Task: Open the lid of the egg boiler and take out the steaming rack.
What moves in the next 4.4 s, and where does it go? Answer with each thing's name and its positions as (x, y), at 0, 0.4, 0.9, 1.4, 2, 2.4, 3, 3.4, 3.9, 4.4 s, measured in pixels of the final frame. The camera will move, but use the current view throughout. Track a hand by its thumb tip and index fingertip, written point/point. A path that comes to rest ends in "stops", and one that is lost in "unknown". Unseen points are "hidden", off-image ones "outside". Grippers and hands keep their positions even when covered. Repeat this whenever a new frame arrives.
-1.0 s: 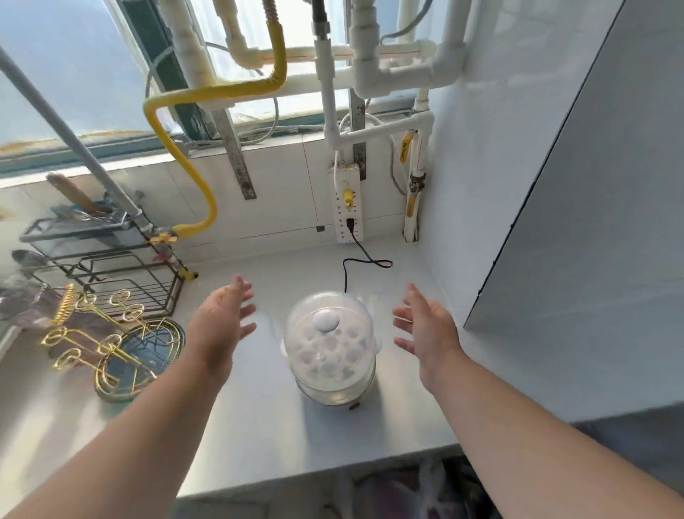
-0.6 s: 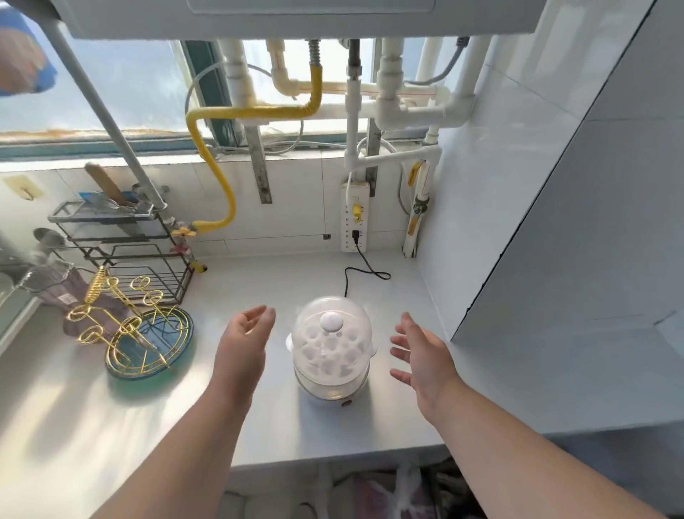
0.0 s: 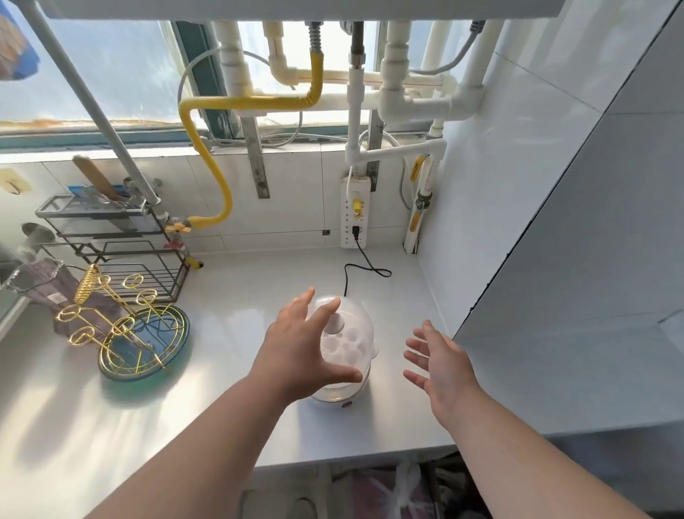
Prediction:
clear domed egg boiler lid: (336, 337) (335, 334) (275, 315) (257, 317) (255, 312) (293, 314) (336, 349) stops
white round steaming rack: (338, 351) (338, 351) (338, 351) (330, 346) (337, 333) (391, 325) (431, 343) (430, 336) (413, 307) (309, 278)
left hand: (366, 376)/(338, 296) (363, 373)/(337, 296) (306, 353)/(271, 285) (284, 344)/(248, 284) (281, 337)/(241, 277) (319, 348)/(283, 286) (363, 383)/(339, 318) (363, 389)/(338, 322) (333, 324)/(319, 303) (250, 259)/(259, 270)
right hand: (426, 323)/(412, 332) (427, 326)/(415, 335) (385, 341)/(383, 337) (376, 339)/(376, 349) (380, 339)/(381, 342) (432, 340)/(434, 341) (471, 360)/(474, 362) (470, 355)/(475, 358) (456, 325)/(460, 328) (366, 283)/(368, 283)

